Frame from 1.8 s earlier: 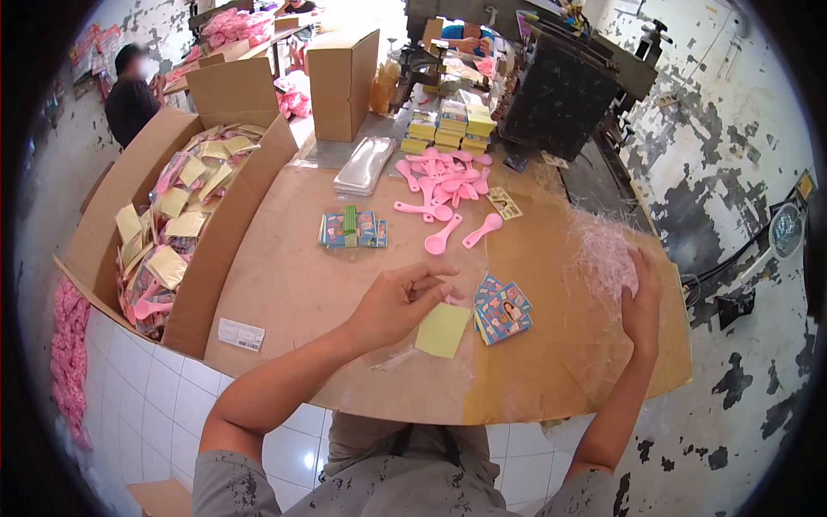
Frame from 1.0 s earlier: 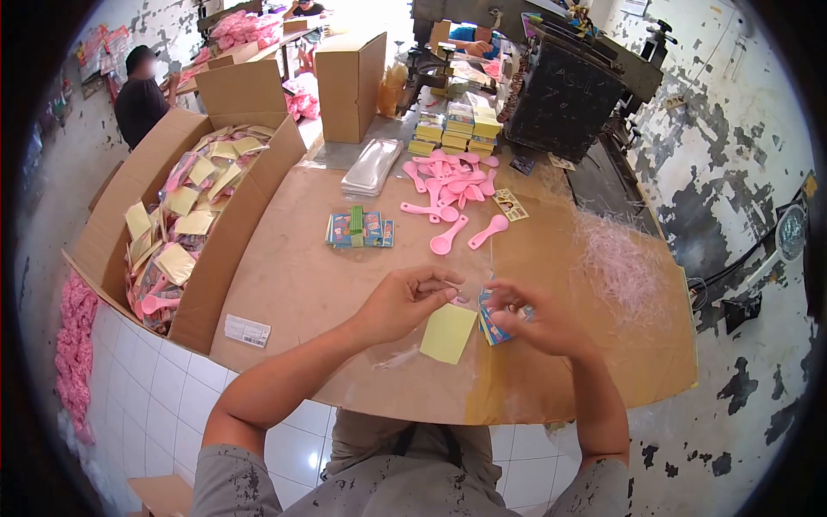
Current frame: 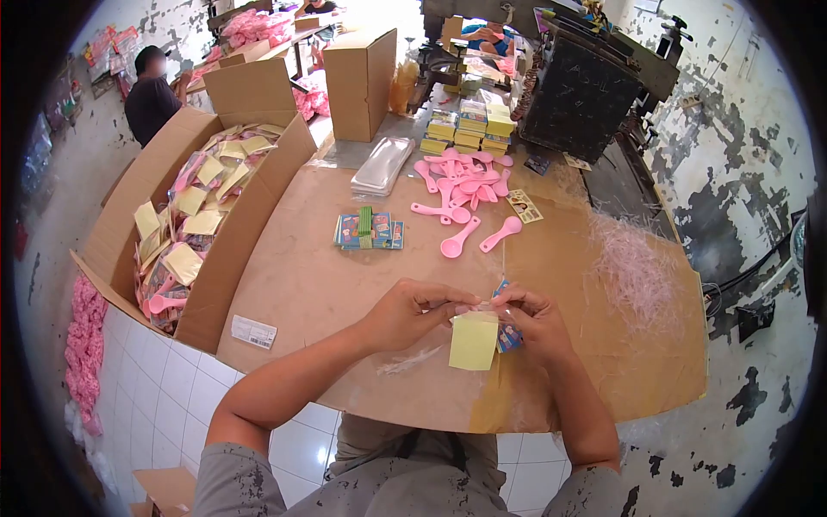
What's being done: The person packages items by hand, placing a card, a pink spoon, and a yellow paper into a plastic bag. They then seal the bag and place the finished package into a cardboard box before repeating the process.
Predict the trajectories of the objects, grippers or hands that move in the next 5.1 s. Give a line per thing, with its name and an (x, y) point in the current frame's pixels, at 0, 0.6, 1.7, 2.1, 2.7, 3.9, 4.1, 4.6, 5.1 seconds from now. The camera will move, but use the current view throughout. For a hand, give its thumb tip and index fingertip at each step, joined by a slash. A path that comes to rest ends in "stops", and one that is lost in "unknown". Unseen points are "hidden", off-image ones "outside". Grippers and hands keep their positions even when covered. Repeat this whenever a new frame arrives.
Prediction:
clear packet with yellow-backed card and pink spoon: (473, 340) (465, 339) (278, 130) (226, 151) (153, 192) stops
blue picture card with yellow back: (520, 326) (520, 326) (520, 326) (520, 323) (514, 316) (498, 285) (487, 309) (472, 315) (441, 331)
left hand: (456, 311)/(473, 302) (461, 308)/(472, 302) (300, 184)/(325, 171) (433, 298)/(424, 281) (441, 302)/(440, 287) (449, 290)/(449, 258) (452, 299)/(457, 268) (458, 323)/(469, 293) (460, 315)/(469, 292)
right hand: (501, 311)/(493, 305) (494, 314)/(488, 307) (523, 289)/(524, 273) (531, 310)/(536, 297) (529, 306)/(528, 298) (522, 289)/(520, 282) (514, 302)/(511, 295) (501, 302)/(506, 293) (497, 308)/(489, 298)

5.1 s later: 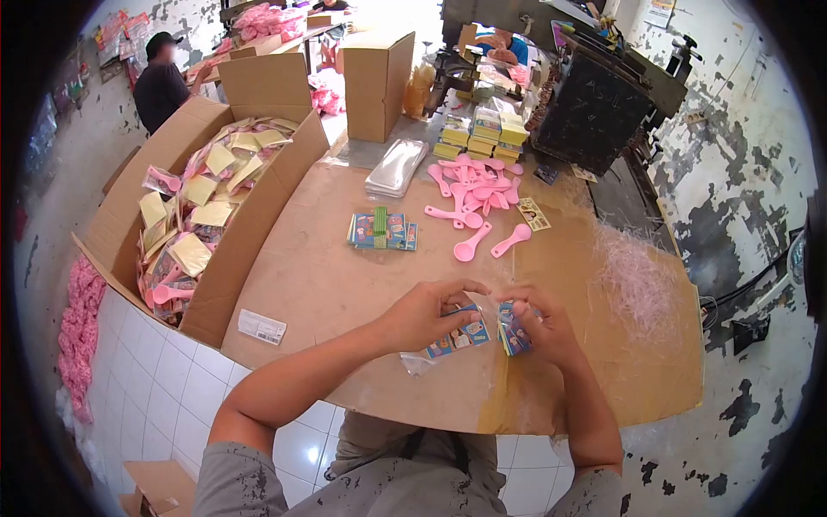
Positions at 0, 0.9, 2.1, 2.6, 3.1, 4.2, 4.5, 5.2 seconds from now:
clear plastic bag: (448, 333) (444, 330) (447, 337) (448, 342) (482, 311) (468, 334) (469, 323) (470, 314)
blue picture card with yellow back: (457, 332) (457, 319) (450, 337) (447, 345) (480, 322) (465, 341) (467, 332) (470, 320)
pink plastic spoon: (512, 239) (518, 277) (503, 277) (448, 343) (480, 303) hidden hidden hidden
left hand: (475, 317)/(484, 295) (471, 302)/(478, 279) (473, 296)/(480, 287) (478, 309)/(491, 292) (478, 330)/(499, 288) (474, 308)/(488, 272) (470, 293)/(481, 263) (467, 287)/(472, 283)
right hand: (511, 311)/(503, 302) (531, 258)/(530, 232) (525, 262)/(532, 240) (507, 288)/(496, 281) (509, 288)/(511, 277) (633, 301)/(630, 304) (658, 298)/(663, 271) (641, 276)/(645, 263)

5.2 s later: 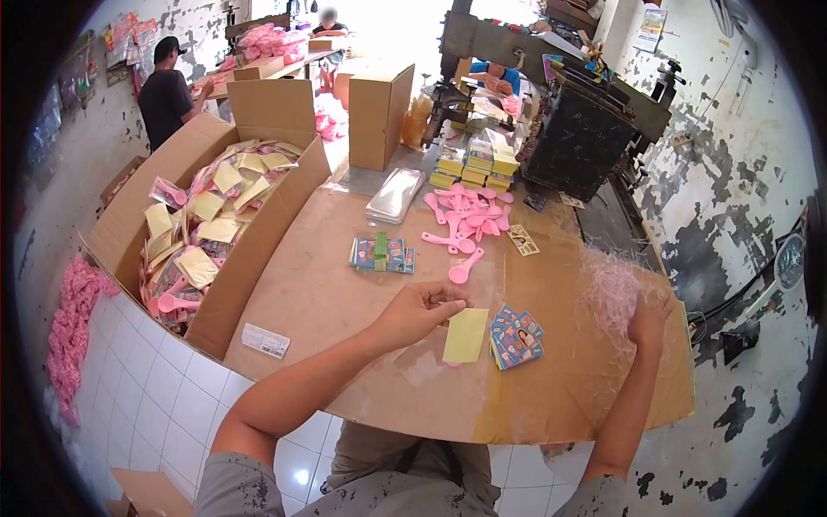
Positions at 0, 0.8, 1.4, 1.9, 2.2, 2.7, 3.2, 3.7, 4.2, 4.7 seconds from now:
blue picture card with yellow back: (465, 335) (470, 337) (472, 343) (471, 345) (470, 345) (469, 342) (472, 330) (475, 319) (475, 320) (469, 313)
right hand: (625, 293)/(629, 281) (537, 326)/(533, 305) (490, 319)/(487, 312) (499, 322)/(490, 315) (499, 322)/(490, 317) (493, 321)/(491, 299) (490, 332)/(489, 305) (494, 325)/(495, 296) (492, 325)/(495, 294) (496, 321)/(501, 287)

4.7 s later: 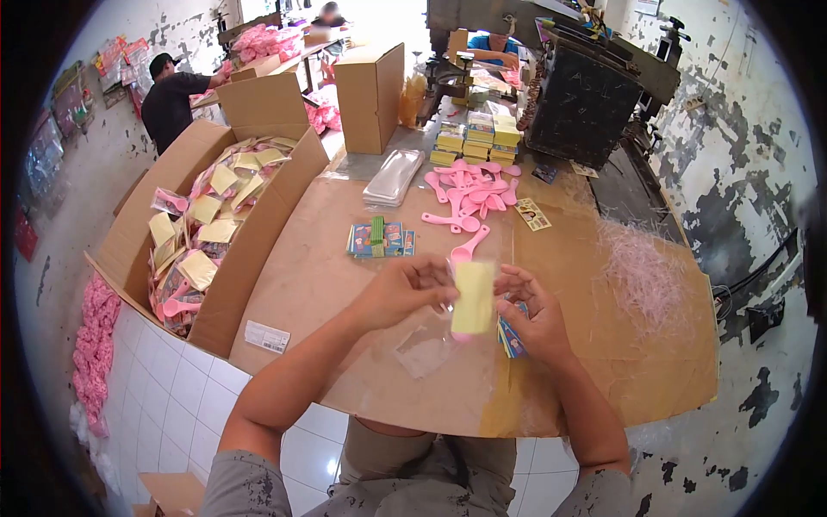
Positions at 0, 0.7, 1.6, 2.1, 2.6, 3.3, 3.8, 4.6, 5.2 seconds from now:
clear plastic bag: (473, 297) (206, 220) stops
blue picture card with yellow back: (473, 297) (206, 220) stops
clear plastic bag: (430, 346) (430, 346) (431, 316) (427, 324) (427, 317) (432, 319) (435, 304) (432, 313) (428, 314)
blue picture card with yellow back: (514, 339) (524, 330) (496, 262) (476, 280) (463, 283) (438, 317) (433, 305) (428, 315) (422, 318)
pink plastic spoon: (469, 244) (469, 244) (469, 244) (469, 244) (469, 244) (469, 244) (473, 259) (459, 284) (469, 276)
pale yellow printed card: (532, 213) (532, 213) (532, 213) (532, 213) (532, 213) (532, 213) (532, 213) (532, 213) (540, 194)
left hand: (453, 292)/(456, 275) (447, 281)/(444, 258) (452, 288)/(453, 262) (455, 298)/(459, 268) (454, 292)/(459, 265) (453, 296)/(460, 276) (450, 285)/(456, 274) (450, 284)/(461, 278) (451, 286)/(461, 289)
right hand: (499, 306)/(504, 267) (517, 313)/(516, 294) (512, 268)/(508, 251) (482, 278)/(488, 251) (482, 275)/(485, 263) (476, 303)/(469, 300) (482, 255)/(468, 244) (480, 275)/(453, 260) (537, 198)/(539, 195)

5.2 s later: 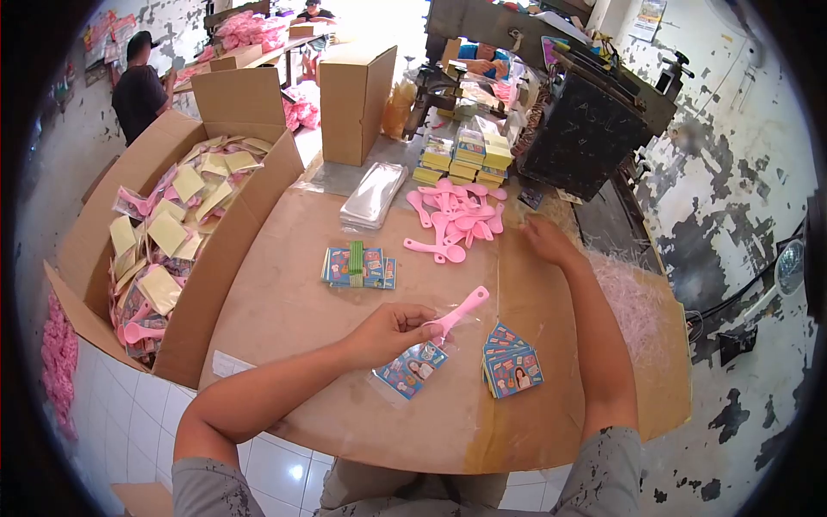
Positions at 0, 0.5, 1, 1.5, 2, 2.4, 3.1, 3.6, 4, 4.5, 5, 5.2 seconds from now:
clear plastic bag: (416, 361) (418, 358) (421, 361) (419, 368) (463, 345) (437, 375) (438, 379) (440, 358) (451, 359) stops
blue picture card with yellow back: (411, 367) (414, 364) (419, 365) (418, 375) (427, 380) (435, 384) (435, 389) (439, 372) (450, 363) stops
pink plastic spoon: (456, 315) (455, 307) (463, 308) (424, 366) (456, 353) hidden hidden (434, 335) (438, 334) (442, 333) stops
left hand: (439, 329)/(448, 330) (437, 325)/(445, 320) (439, 324)/(449, 313) (439, 333)/(453, 316) (451, 373)/(469, 330) (443, 345)/(458, 319) (443, 351)/(452, 317) (437, 324)/(447, 321) (438, 323)/(451, 329) (441, 330)/(448, 322) stops
right hand: (525, 227)/(526, 223) (488, 274)/(485, 277) (485, 281)/(490, 269) (469, 311)/(460, 292) (481, 337)/(483, 330) (475, 317)/(477, 307) (498, 296)/(505, 293) (650, 304)/(648, 290) (626, 304)/(626, 285) (473, 337)/(465, 314) (476, 334)/(469, 324) (479, 334)/(470, 328)

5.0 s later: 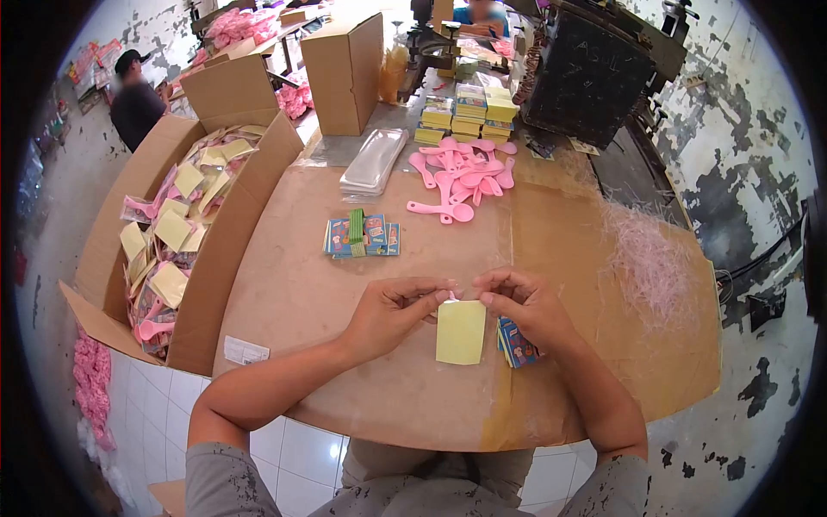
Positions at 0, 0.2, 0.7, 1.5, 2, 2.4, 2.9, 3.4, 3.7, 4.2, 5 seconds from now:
clear plastic bag: (461, 327) (462, 325) (459, 331) (454, 308) hidden hidden hidden hidden hidden hidden hidden
blue picture card with yellow back: (460, 332) (461, 331) (459, 335) (455, 311) hidden hidden hidden hidden hidden hidden hidden
left hand: (441, 295)/(453, 287) (441, 292)/(454, 282) (441, 298)/(450, 290) (435, 301)/(440, 288) (285, 235)/(268, 195) (235, 172)/(231, 157) (233, 168)/(231, 156) (361, 175)/(367, 165) (364, 179)/(365, 170) (369, 177)/(361, 171) (374, 185)/(359, 171)
right hand: (483, 297)/(475, 286) (488, 297)/(478, 292) (487, 303)/(477, 297) (495, 311)/(487, 275) (449, 378)/(439, 353) (425, 424)/(412, 400) (428, 422)/(415, 398) (425, 420)/(414, 398) stops

